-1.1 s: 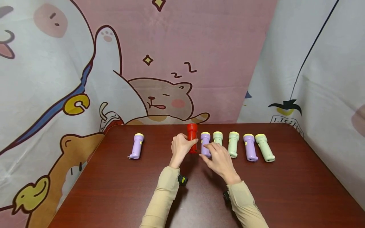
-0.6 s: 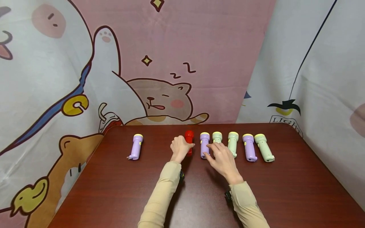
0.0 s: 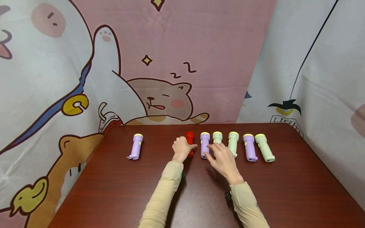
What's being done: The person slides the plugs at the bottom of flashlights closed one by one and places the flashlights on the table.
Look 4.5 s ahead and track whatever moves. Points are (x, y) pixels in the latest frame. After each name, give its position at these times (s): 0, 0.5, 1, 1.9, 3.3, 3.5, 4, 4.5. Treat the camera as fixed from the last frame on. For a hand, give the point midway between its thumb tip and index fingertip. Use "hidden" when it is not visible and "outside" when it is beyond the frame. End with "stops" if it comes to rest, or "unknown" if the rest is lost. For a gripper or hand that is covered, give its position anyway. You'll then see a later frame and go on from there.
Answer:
purple flashlight with yellow rim: (136, 147) (136, 147) (136, 147) (136, 145) (163, 139) (169, 140) (183, 140) (185, 141)
left hand: (193, 145) (184, 141) (152, 136) (138, 147) (166, 140) (173, 141) (186, 141) (190, 142)
right hand: (208, 151) (209, 151) (208, 151) (207, 152) (201, 153) (198, 154) (192, 156) (193, 154)

